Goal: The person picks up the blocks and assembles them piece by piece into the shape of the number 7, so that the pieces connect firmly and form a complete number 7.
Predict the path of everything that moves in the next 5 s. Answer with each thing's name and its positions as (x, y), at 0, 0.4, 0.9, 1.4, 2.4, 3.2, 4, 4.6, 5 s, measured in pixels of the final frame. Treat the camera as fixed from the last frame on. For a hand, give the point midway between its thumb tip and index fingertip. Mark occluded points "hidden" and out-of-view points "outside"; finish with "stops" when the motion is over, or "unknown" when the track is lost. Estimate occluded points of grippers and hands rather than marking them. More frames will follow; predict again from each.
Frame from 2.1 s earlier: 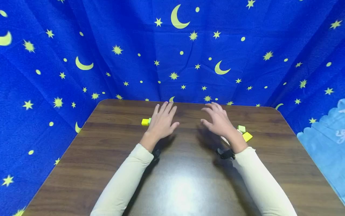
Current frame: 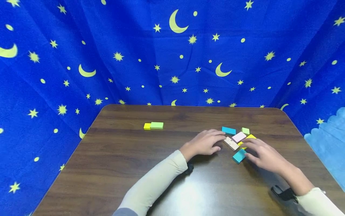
natural wood block: (231, 143) (231, 143) (233, 144) (229, 146) (229, 148) (229, 149) (226, 146) (220, 149) (209, 150)
left hand: (223, 143) (226, 144) (227, 146) (224, 147) (228, 148) (227, 149) (226, 146) (220, 148) (209, 149)
right hand: (241, 151) (243, 154) (241, 157) stops

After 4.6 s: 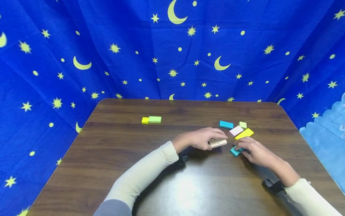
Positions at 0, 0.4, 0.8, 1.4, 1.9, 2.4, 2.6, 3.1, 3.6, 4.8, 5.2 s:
natural wood block: (218, 143) (207, 144) (197, 147) (179, 148) (175, 154) stops
teal block: (236, 151) (236, 151) (236, 151) (236, 151) (236, 151) (236, 151) (236, 151) (236, 151) (235, 151) (230, 148) (226, 142)
left hand: (218, 143) (207, 144) (198, 147) (180, 148) (176, 155) (177, 156) (177, 155) (175, 157) stops
right hand: (237, 152) (237, 152) (237, 152) (237, 152) (237, 153) (236, 152) (236, 152) (236, 152) (235, 152) (230, 148) (225, 141)

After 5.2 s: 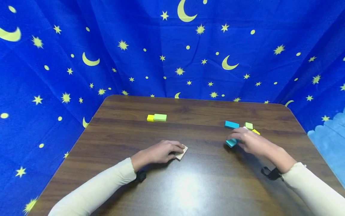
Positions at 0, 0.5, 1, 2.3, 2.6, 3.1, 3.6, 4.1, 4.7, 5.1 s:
teal block: (232, 142) (224, 133) (215, 131) (193, 138) (190, 141) stops
left hand: (179, 155) (179, 155) (179, 156) (181, 156) (182, 156) (183, 157) (184, 158) (183, 149) (186, 152) (186, 152)
right hand: (232, 141) (225, 132) (215, 130) (192, 136) (189, 139) (188, 140) (188, 140) (195, 135) (215, 127) (229, 123)

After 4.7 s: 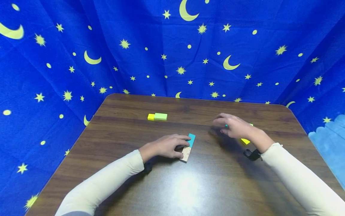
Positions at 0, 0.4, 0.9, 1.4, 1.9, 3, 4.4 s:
right hand: (216, 127) (229, 124) (248, 124) (255, 132) (252, 137) (246, 136) (237, 134)

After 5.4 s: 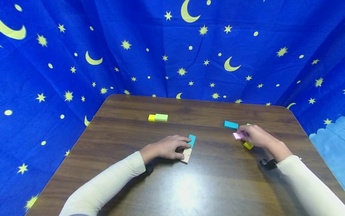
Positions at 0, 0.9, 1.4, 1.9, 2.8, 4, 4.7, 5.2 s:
pink block: (239, 136) (231, 122) (213, 122) (201, 128) (195, 132) stops
right hand: (239, 136) (232, 121) (214, 122) (201, 127) (195, 130) stops

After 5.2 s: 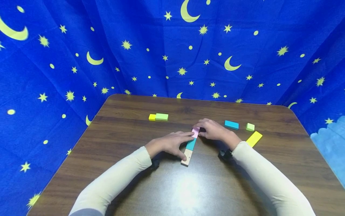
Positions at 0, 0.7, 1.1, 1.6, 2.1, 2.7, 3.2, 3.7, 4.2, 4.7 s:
right hand: (194, 131) (195, 131) (196, 131) (216, 127) (251, 135) (254, 139) (255, 141) (252, 140) (249, 142) (249, 140)

